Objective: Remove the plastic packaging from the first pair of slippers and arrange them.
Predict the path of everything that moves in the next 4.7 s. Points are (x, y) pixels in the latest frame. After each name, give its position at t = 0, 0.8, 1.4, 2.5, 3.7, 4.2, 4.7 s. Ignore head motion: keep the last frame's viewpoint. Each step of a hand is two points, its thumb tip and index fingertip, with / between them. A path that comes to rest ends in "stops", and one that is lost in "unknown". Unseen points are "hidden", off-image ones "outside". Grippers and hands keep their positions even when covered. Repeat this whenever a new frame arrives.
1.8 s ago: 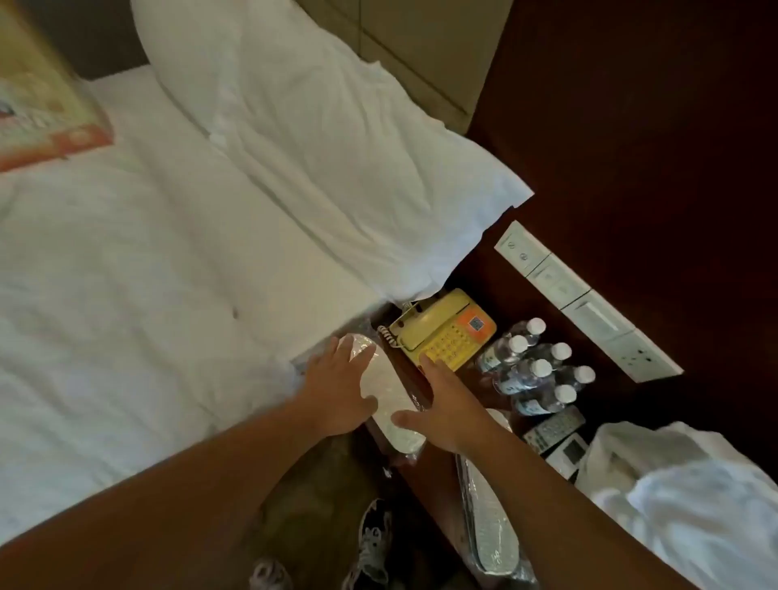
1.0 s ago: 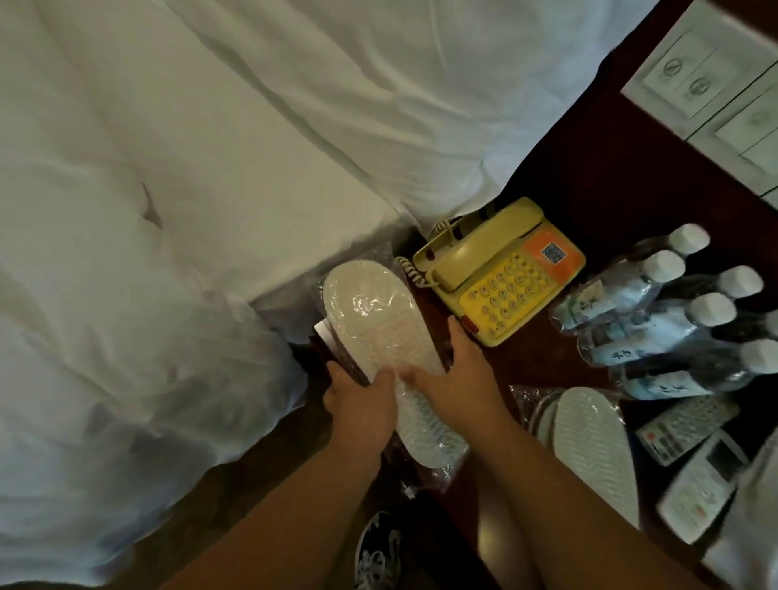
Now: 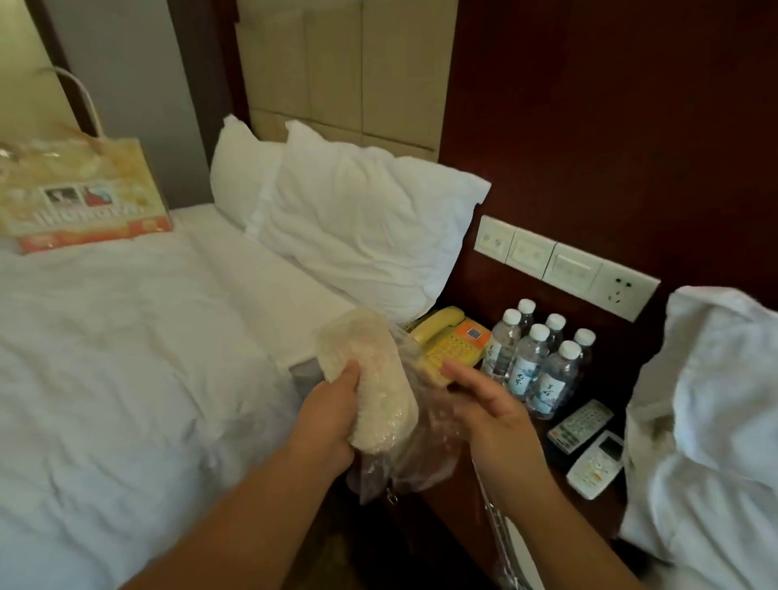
plain white slipper: (374, 382) (379, 374) (354, 331) (328, 295) (398, 361) (396, 376) (382, 378)
clear plastic slipper bag: (395, 408) (411, 374) (382, 353) (342, 340) (296, 301) (230, 282) (172, 261)
left hand: (358, 362)/(364, 376) (359, 346)/(357, 351) (350, 324)/(335, 309) (365, 335)/(360, 303) (181, 221)/(218, 258) (272, 284)/(299, 295) (299, 334)/(315, 335)
right hand: (451, 401)/(442, 364) (580, 339)/(530, 319) (419, 405)/(418, 400) (471, 378)/(443, 389) (493, 436)/(487, 376) (495, 439)/(482, 389) (478, 441)/(461, 395)

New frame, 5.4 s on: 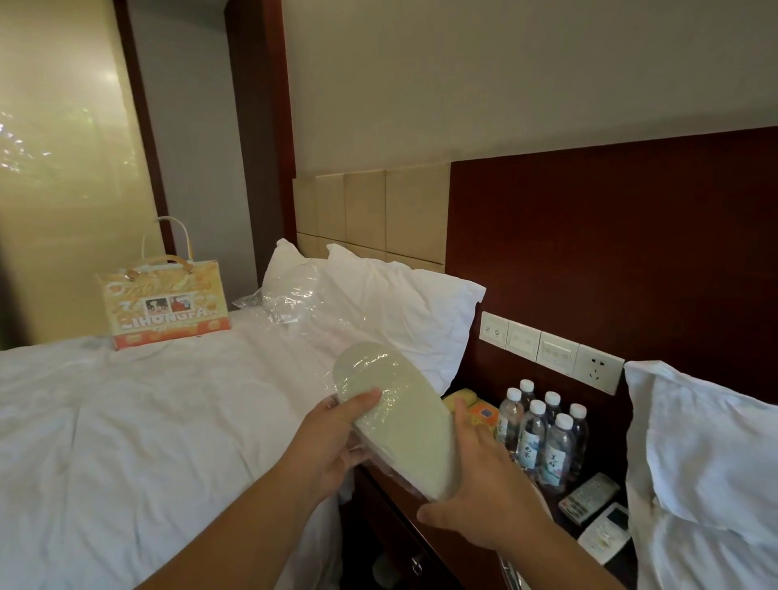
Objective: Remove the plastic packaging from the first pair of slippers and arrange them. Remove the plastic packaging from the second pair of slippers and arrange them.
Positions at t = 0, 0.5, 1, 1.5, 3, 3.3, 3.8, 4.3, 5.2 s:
plain white slipper: (401, 420) (425, 439) (489, 467) (498, 472) (480, 431) (468, 452) (448, 465) (443, 505) (458, 529)
plain white slipper: hidden hidden (465, 481) (476, 480) (419, 446) (412, 455) (398, 433) (413, 465) (423, 459)
clear plastic slipper bag: (316, 341) (311, 347) (367, 414) (404, 494) (369, 456) stops
left hand: (383, 396)/(378, 392) (373, 387)/(367, 383) (402, 433)/(389, 425) (411, 486)/(365, 480) (413, 445)/(413, 427) (399, 448)/(391, 425) (389, 428)/(388, 424) (406, 462)/(389, 468) (466, 453)/(447, 456)
right hand: (412, 518)/(460, 388) (454, 528)/(482, 425) (504, 539)/(542, 454) (505, 532)/(548, 463) (496, 450)/(496, 432) (487, 455)/(484, 445) (460, 463)/(450, 447) (444, 488)/(444, 480) (473, 480)/(479, 448)

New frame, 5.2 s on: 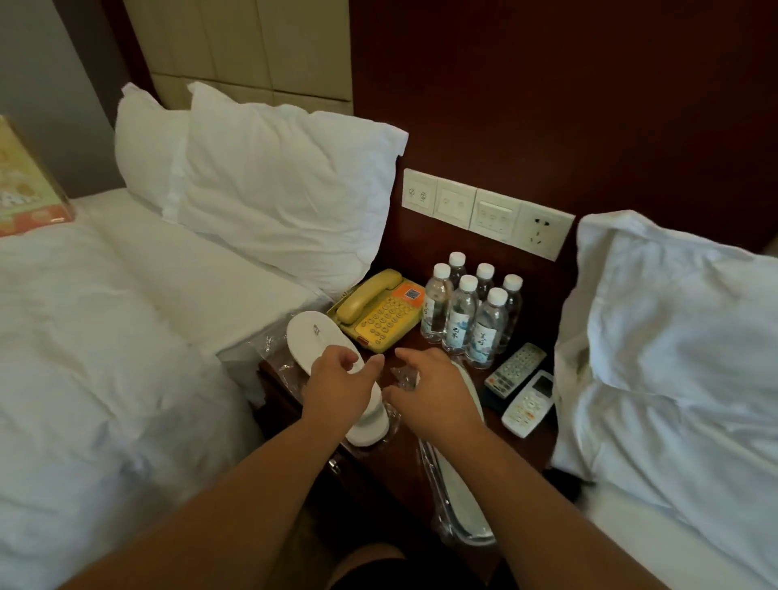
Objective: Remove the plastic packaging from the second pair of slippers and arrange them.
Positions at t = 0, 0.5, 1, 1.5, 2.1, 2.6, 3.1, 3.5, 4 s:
gray-trimmed white slipper: (462, 468) (470, 468) (454, 445) (460, 413) (360, 273) (292, 247) (266, 250) (266, 222) (287, 227)
clear plastic slipper bag: (455, 480) (474, 484) (459, 460) (460, 428) (372, 303) (318, 291) (314, 306) (305, 287) (304, 264)
left hand: (379, 353)/(356, 358) (456, 418)/(435, 410) (437, 458)/(435, 457) (470, 457)/(454, 451) (425, 343)/(430, 325) (366, 315)/(378, 296) (338, 326)/(345, 296) (362, 344)/(360, 299) (361, 348)/(368, 301)
right hand: (386, 386)/(394, 344) (459, 444)/(480, 384) (466, 517)/(521, 476) (474, 458)/(481, 462) (423, 465)/(421, 417) (396, 469)/(420, 412) (498, 336)/(495, 327) (526, 370)/(553, 366) (437, 404)/(424, 316)

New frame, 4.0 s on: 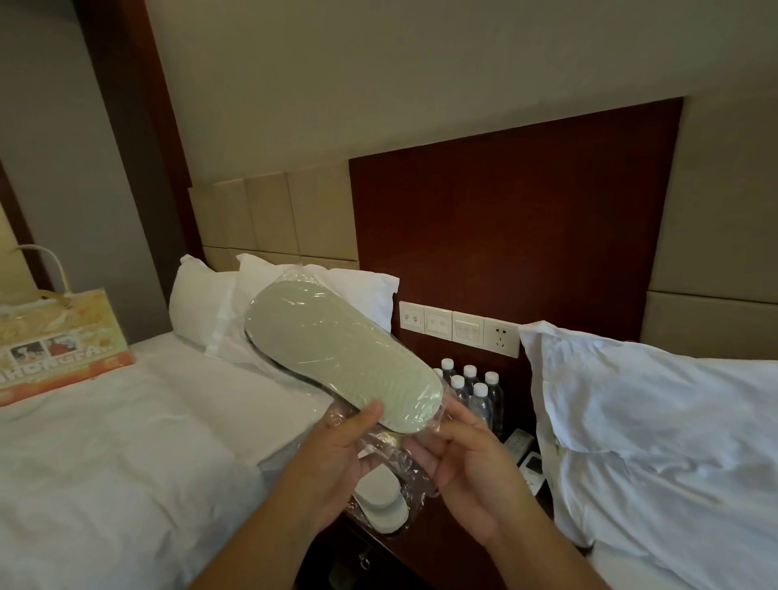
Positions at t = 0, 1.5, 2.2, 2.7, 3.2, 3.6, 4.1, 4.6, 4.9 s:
gray-trimmed white slipper: (344, 354) (399, 434) (409, 478) (417, 482) (434, 490) (494, 447) (515, 460) (484, 474) (456, 454)
gray-trimmed white slipper: hidden hidden hidden hidden hidden (463, 456) (486, 469) (459, 479) (429, 455)
clear plastic slipper bag: (353, 371) (353, 412) (279, 419) (253, 404) (245, 403) (339, 442) (451, 481) (476, 560) (476, 560)
left hand: (384, 406)/(385, 387) (319, 387)/(331, 388) (283, 384)/(290, 386) (301, 396)/(309, 407) (324, 423)/(315, 419) (375, 470)/(360, 462) (448, 515)/(426, 510) (441, 465)/(435, 481) (434, 449)/(442, 454)
right hand: (422, 430)/(412, 390) (452, 474)/(445, 449) (439, 512)/(425, 461) (442, 516)/(432, 457) (459, 525)/(446, 471) (512, 478)/(504, 457) (531, 480)/(525, 461) (496, 480)/(494, 461) (460, 469)/(463, 441)

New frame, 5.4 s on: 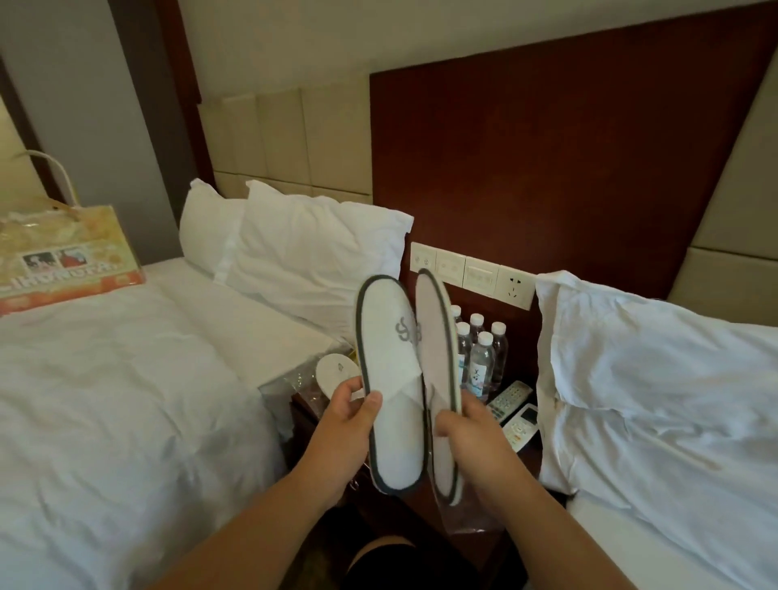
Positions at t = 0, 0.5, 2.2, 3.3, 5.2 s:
gray-trimmed white slipper: (442, 383) (407, 380) (386, 361) (370, 352) (368, 358)
gray-trimmed white slipper: (391, 383) (358, 380) (329, 360) (265, 381) (274, 385)
left hand: (378, 390)/(376, 378) (331, 381)/(339, 368) (344, 372)/(336, 399) (351, 400)/(304, 397) (322, 376)/(317, 386)
right hand: (435, 425)/(422, 385) (385, 392)/(394, 369) (334, 427)/(361, 366) (378, 361)/(384, 366) (342, 363)/(339, 351)

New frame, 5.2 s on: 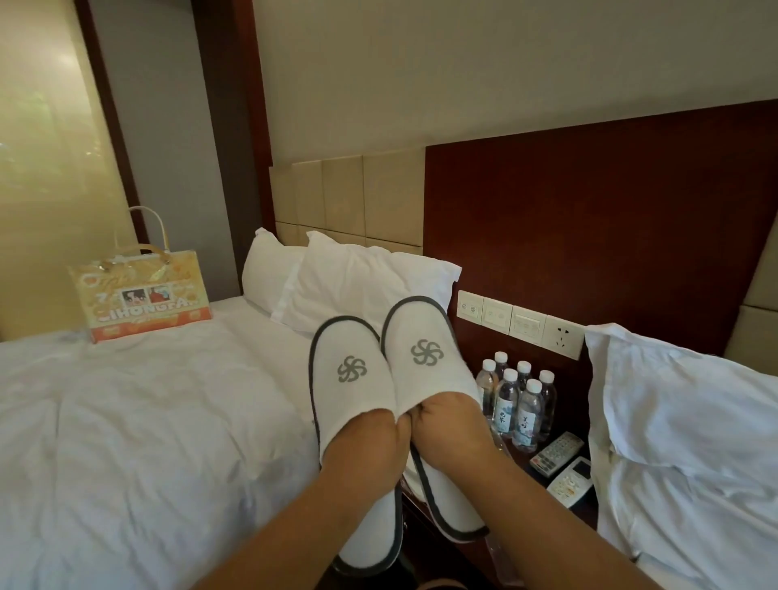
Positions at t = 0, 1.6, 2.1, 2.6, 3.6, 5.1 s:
gray-trimmed white slipper: (435, 395) (438, 386) (396, 410) (403, 421) (404, 397) (331, 432)
gray-trimmed white slipper: (356, 414) (354, 403) (332, 394) (377, 337) (321, 397) (272, 394)
left hand: (399, 407)/(390, 418) (378, 416)/(373, 440) (370, 422)/(367, 419) (387, 382)/(402, 384) (300, 368)/(282, 348) (306, 435)/(299, 419)
right hand: (413, 398)/(408, 387) (416, 408)/(426, 433) (357, 435)/(361, 445) (394, 420)/(386, 399) (436, 395)/(436, 390) (353, 409)/(353, 388)

